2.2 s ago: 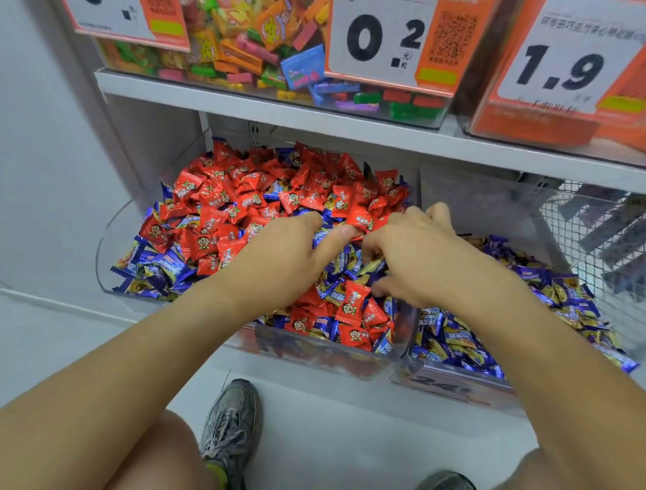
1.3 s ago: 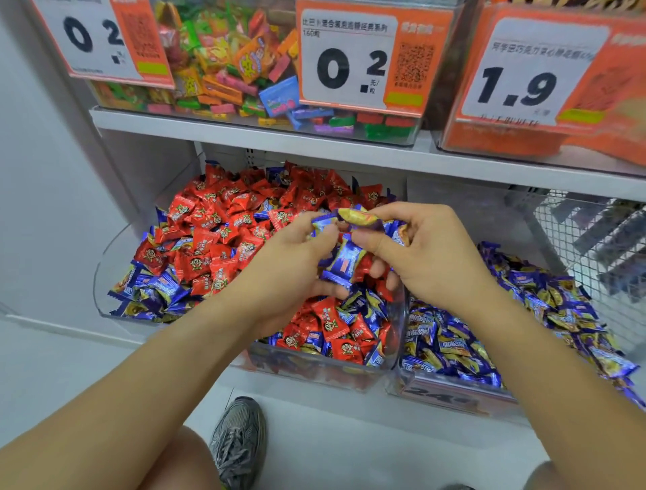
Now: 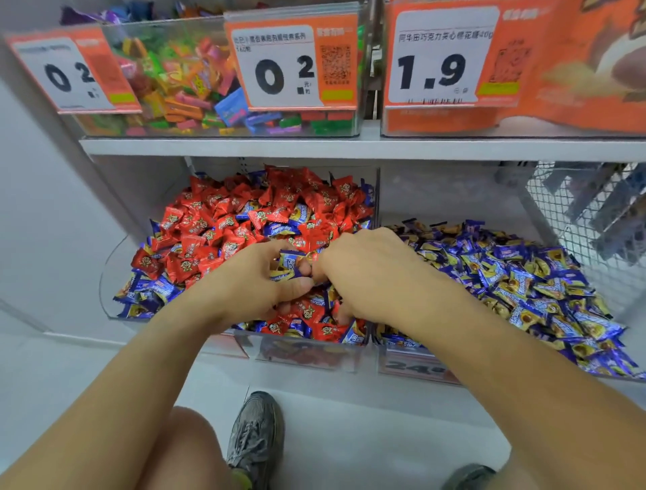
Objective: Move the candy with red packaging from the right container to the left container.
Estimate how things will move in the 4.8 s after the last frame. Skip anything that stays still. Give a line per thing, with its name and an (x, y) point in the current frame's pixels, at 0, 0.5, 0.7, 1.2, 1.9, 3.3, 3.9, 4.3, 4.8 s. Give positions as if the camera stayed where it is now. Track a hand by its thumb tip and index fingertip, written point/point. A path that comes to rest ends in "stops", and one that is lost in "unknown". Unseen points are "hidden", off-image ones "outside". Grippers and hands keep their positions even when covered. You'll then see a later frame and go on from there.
handful of blue-wrapped candies: (286, 265) (284, 231) (370, 212) hidden hidden hidden hidden hidden hidden
handful of blue-wrapped candies: (372, 233) (377, 230) (434, 227) (474, 278) hidden hidden hidden hidden hidden
handful of blue-wrapped candies: hidden hidden hidden hidden hidden (137, 295) (134, 284) (148, 288) (159, 291)
handful of blue-wrapped candies: hidden hidden hidden hidden hidden (212, 278) (196, 289) (186, 296) (190, 295)
left hand: (313, 280)/(305, 244) (312, 240)/(309, 232) (395, 219)/(387, 221) (366, 237)/(361, 227) (190, 302)/(180, 260) (132, 270)/(144, 284) (133, 287)/(152, 285) (168, 308)/(134, 296) (155, 308)/(149, 299)
right hand: (335, 303)/(312, 270) (353, 237)/(358, 236) (417, 229)/(420, 230) (460, 235)/(446, 215) (184, 297)/(176, 279) (215, 251)/(197, 270) (158, 319)/(139, 311) (171, 311)/(170, 297) (167, 310)/(182, 290)

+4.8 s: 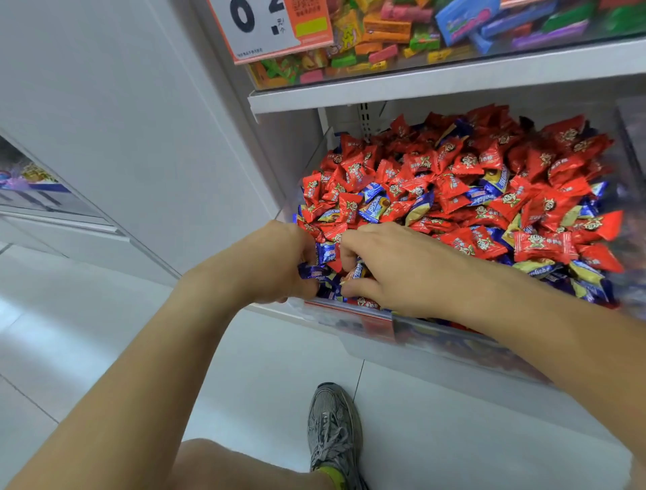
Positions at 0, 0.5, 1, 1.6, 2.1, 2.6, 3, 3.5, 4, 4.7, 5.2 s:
handful of blue-wrapped candies: (317, 265) (299, 250) (316, 220) (484, 171) outside hidden hidden hidden hidden hidden hidden
handful of blue-wrapped candies: (357, 273) (361, 245) (361, 244) (581, 201) outside hidden hidden hidden hidden hidden hidden
handful of blue-wrapped candies: hidden hidden hidden hidden hidden hidden hidden hidden hidden (441, 285) (427, 271)
left hand: (314, 284)/(308, 273) (305, 250)/(298, 239) (328, 230)/(319, 226) (501, 181)/(488, 176) outside outside (486, 302)/(502, 246) (405, 261)/(421, 240) (386, 295)/(391, 266) (396, 296)/(386, 272) (414, 307)/(402, 273)
right hand: (334, 288)/(347, 266) (342, 245)/(321, 227) (316, 263)/(337, 250) (525, 223)/(508, 159) outside outside (570, 249)/(566, 237) (502, 269)/(478, 259) (424, 275)/(426, 267) (422, 299)/(424, 277) (414, 313)/(387, 267)

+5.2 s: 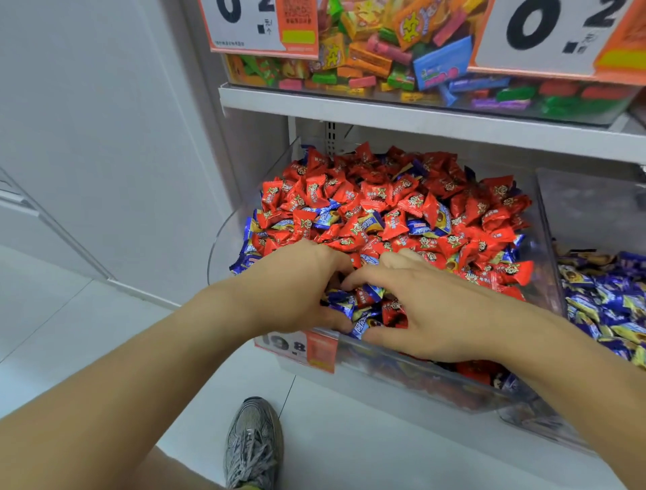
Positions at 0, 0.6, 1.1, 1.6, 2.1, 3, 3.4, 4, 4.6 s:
handful of blue-wrapped candies: hidden (326, 259) (331, 270) (321, 273) (334, 290) (327, 264) (330, 245) (361, 241) outside
handful of blue-wrapped candies: (373, 293) (394, 274) (412, 265) (383, 305) (391, 294) (399, 260) (397, 242) (427, 253) outside
left hand: (357, 327)/(349, 292) (327, 272)/(346, 261) (359, 282)/(345, 282) (341, 286)/(343, 292) (366, 328)/(341, 295) (322, 250)/(308, 263) (325, 233)/(312, 248) (360, 232)/(366, 236) outside
right hand: (356, 333)/(336, 284) (365, 294)/(359, 277) (370, 292)/(375, 277) (350, 317)/(336, 302) (360, 299)/(355, 293) (392, 241)/(411, 261) (394, 223)/(404, 236) (408, 235)/(408, 240) outside

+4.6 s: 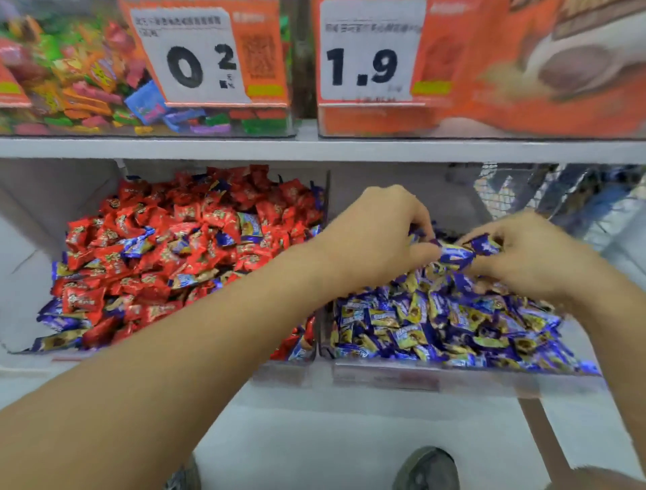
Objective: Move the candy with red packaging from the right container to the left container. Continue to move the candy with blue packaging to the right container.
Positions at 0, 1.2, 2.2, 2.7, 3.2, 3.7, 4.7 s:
handful of blue-wrapped candies: hidden hidden hidden hidden (241, 282) (243, 282) (219, 233)
handful of blue-wrapped candies: hidden hidden (268, 259) (272, 269) (276, 218) (275, 257) (279, 238)
left hand: (440, 245)/(428, 237) (196, 295)/(197, 279) (205, 285)/(216, 258) (252, 279)/(248, 258) (239, 295)/(245, 265) (245, 293)/(255, 267) (232, 234)/(230, 235)
right hand: (457, 267)/(446, 265) (225, 304)/(231, 259) (245, 269)/(247, 250) (255, 295)/(251, 256) (273, 231)/(254, 213) (255, 283)/(256, 257) (271, 254)/(260, 240)

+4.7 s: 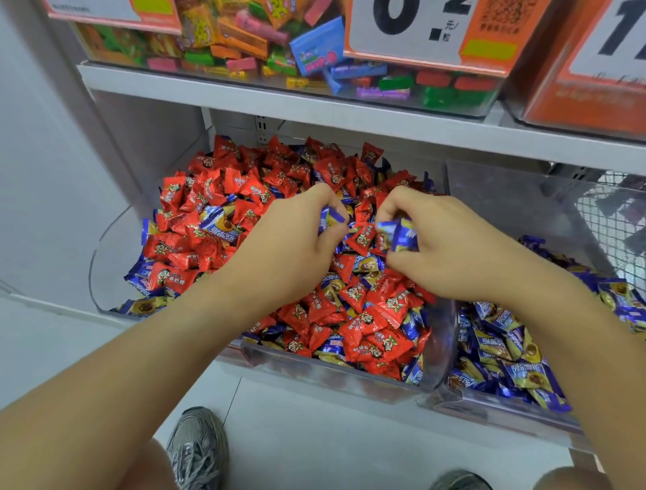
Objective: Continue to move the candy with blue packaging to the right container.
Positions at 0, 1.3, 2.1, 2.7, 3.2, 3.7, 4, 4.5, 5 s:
handful of blue-wrapped candies: (331, 218) (293, 234) (275, 233) (264, 225) (294, 217) (525, 242) (542, 330) hidden hidden
handful of blue-wrapped candies: (398, 235) (378, 234) (374, 232) (352, 262) (361, 248) (567, 265) (584, 266) hidden hidden
left hand: (346, 222)/(342, 222) (319, 252)/(306, 231) (318, 227)/(287, 250) (309, 226)/(277, 234) (302, 222)/(286, 241) (565, 261)/(507, 261) (528, 316)/(535, 253) (325, 343)/(338, 294) (295, 268)/(309, 248)
right hand: (385, 252)/(380, 236) (353, 248)/(359, 240) (326, 255)/(331, 237) (326, 289)/(317, 249) (329, 262)/(340, 244) (526, 286)/(532, 257) (562, 301)/(561, 225) (405, 280)/(390, 246) (356, 284)/(341, 274)

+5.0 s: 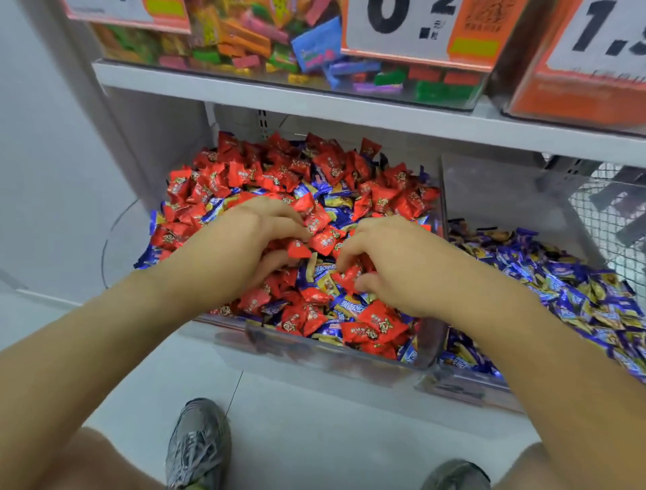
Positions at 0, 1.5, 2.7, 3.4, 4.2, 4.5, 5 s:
handful of blue-wrapped candies: hidden (331, 287) (288, 227) (472, 237) hidden hidden hidden
handful of blue-wrapped candies: hidden hidden (331, 218) (575, 223) hidden hidden hidden
left hand: (296, 256)/(309, 238) (346, 304)/(342, 255) (304, 238)/(302, 215) (476, 233)/(500, 222) (362, 327)/(384, 291) (330, 287)/(349, 270) (343, 251)/(350, 263)
right hand: (354, 272)/(339, 262) (352, 326)/(335, 259) (317, 230)/(321, 210) (546, 226)/(530, 227) (412, 296)/(401, 273) (356, 310)/(345, 268) (370, 323)/(351, 292)

